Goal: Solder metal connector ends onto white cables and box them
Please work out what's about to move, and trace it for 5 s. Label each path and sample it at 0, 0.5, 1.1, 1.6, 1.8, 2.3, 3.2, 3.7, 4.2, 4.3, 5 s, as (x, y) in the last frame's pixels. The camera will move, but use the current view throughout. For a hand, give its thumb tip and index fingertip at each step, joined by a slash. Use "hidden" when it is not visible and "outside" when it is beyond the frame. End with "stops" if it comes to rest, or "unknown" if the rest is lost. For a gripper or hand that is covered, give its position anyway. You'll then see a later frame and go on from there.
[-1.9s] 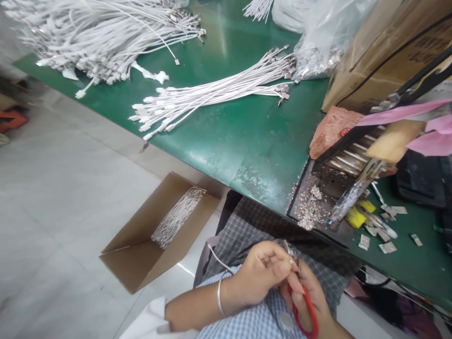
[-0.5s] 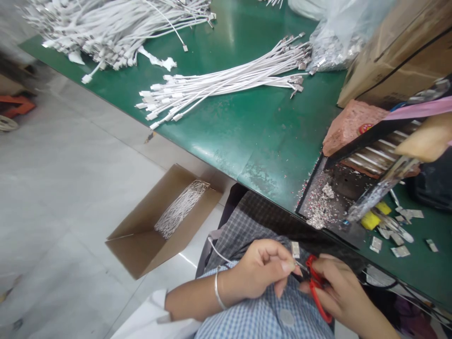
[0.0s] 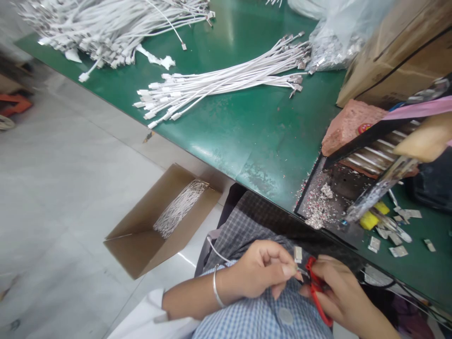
red-handled scissors: (315, 284) (305, 287) (312, 283) (316, 284) (316, 285) (316, 284) (312, 283) (311, 284) (313, 281) (313, 281) (308, 283)
left hand: (297, 269)/(296, 281) (289, 262)/(291, 268) (293, 266)/(290, 269) (295, 271)/(293, 276) (299, 273)/(294, 278) (297, 270)/(290, 272) (292, 273)/(291, 274) (291, 265)/(290, 271) (293, 268)/(294, 276) (294, 269)/(294, 277) (291, 269)/(290, 271)
right hand: (312, 285)/(311, 280) (303, 291)/(293, 290) (298, 279)/(311, 280) (302, 283)/(316, 283) (303, 281)/(316, 282) (308, 280)/(315, 282) (301, 281)/(308, 280) (297, 285)/(306, 281) (301, 277)/(310, 277) (301, 276)/(309, 276) (299, 278)/(301, 277)

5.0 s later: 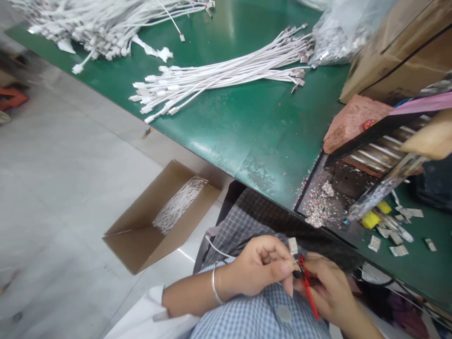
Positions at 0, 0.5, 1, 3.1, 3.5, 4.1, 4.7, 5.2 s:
white cable with metal connector: (233, 257) (233, 256) (233, 257) (237, 254) (243, 257) (279, 260) (283, 256) (291, 238)
left hand: (290, 268)/(289, 269) (289, 262)/(290, 266) (293, 265)/(294, 275) (303, 275)/(296, 278) (316, 299)/(298, 289) (312, 274)/(302, 277) (311, 269)/(301, 270) (315, 252)/(307, 246)
right hand: (297, 276)/(299, 275) (294, 284)/(294, 286) (298, 272)/(306, 272) unknown

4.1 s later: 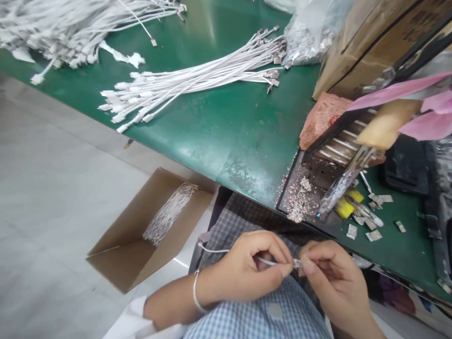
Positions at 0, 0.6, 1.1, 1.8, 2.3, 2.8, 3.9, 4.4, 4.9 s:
white cable with metal connector: (263, 261) (267, 256) (272, 239) (288, 211) (289, 212) (288, 212) (285, 220) stops
thin solder wire: hidden hidden (311, 251) (317, 229) (317, 229) (317, 229) hidden hidden hidden
left hand: (294, 271)/(285, 275) (293, 266)/(283, 269) (294, 250)/(287, 244) (308, 224)/(299, 219) (310, 225)/(301, 218) (311, 226)/(300, 221) (305, 233)/(301, 227) (301, 235)/(296, 230) (304, 234)/(299, 231)
right hand: (305, 258)/(305, 265) (306, 255)/(308, 260) (319, 256)/(319, 262) (322, 236)/(327, 248) (321, 233)/(326, 246) (322, 234)/(326, 245) (318, 232)/(322, 242) stops

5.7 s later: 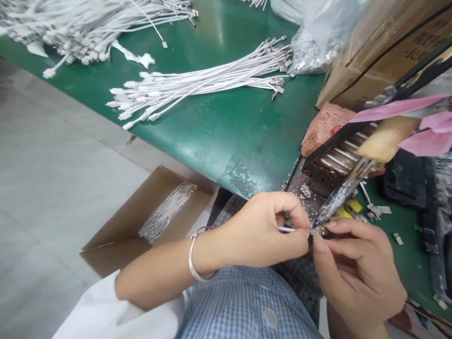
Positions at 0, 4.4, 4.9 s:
white cable with metal connector: (285, 229) (214, 222) (253, 266)
right hand: (315, 237)/(316, 246) (195, 247)/(189, 255) unknown

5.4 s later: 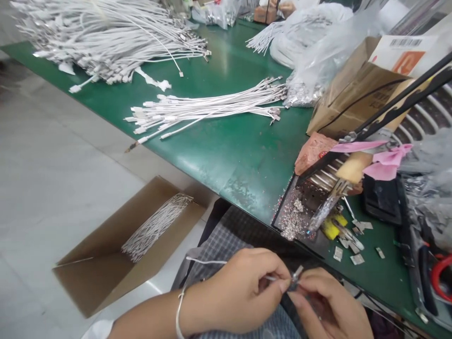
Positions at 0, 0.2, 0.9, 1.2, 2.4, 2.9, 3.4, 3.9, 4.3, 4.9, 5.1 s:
white cable with metal connector: (270, 278) (269, 285) (274, 278) (226, 249) (228, 226) (228, 223) (232, 217) (230, 220) (230, 221) (232, 225) (231, 228)
left hand: (282, 285)/(288, 295) (284, 287)/(289, 294) (291, 284)/(293, 289) (276, 273)/(296, 281) (290, 250)/(293, 258) (281, 236)/(289, 245) (287, 235)/(291, 244) (289, 237)/(291, 245) (290, 240)/(285, 251) (286, 251)/(299, 258) (283, 247)/(298, 254)
right hand: (293, 295)/(297, 294) (292, 282)/(295, 290) (310, 278)/(307, 274) (308, 279)/(305, 286) (334, 273)/(321, 263) (311, 258)/(312, 261) (313, 255)/(313, 261) (315, 255)/(314, 262) (312, 260)/(309, 268) (313, 268)/(318, 281) (313, 264)/(317, 274)

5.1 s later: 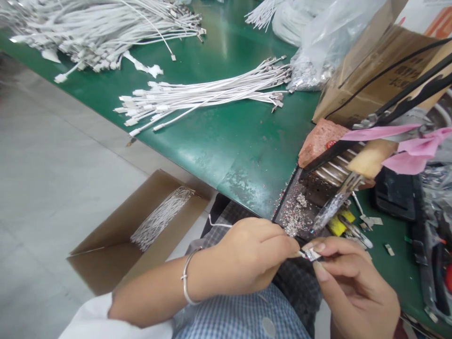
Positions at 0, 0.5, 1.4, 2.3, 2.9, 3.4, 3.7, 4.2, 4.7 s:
white cable with metal connector: (228, 225) (227, 222) (228, 209) (228, 209) (225, 215) (226, 218) (226, 214) (225, 223) (229, 230)
thin solder wire: (310, 252) (313, 252) (312, 245) (311, 245) (307, 256) (308, 262) (309, 255) hidden hidden
left hand: (284, 247)/(299, 254) (279, 237)/(297, 244) (282, 229)/(296, 237) (284, 229)/(296, 236) (278, 238)/(288, 249) (276, 241)/(288, 252) (281, 238)/(288, 247) (282, 256)/(289, 266) (294, 274)/(292, 279)
right hand: (315, 263)/(320, 275) (313, 258)/(314, 268) (312, 252)/(316, 260) (310, 250)/(313, 260) (310, 263)/(311, 271) (309, 268)/(312, 279) (311, 262)/(316, 274) (319, 264)/(317, 252) (307, 273)/(299, 261)

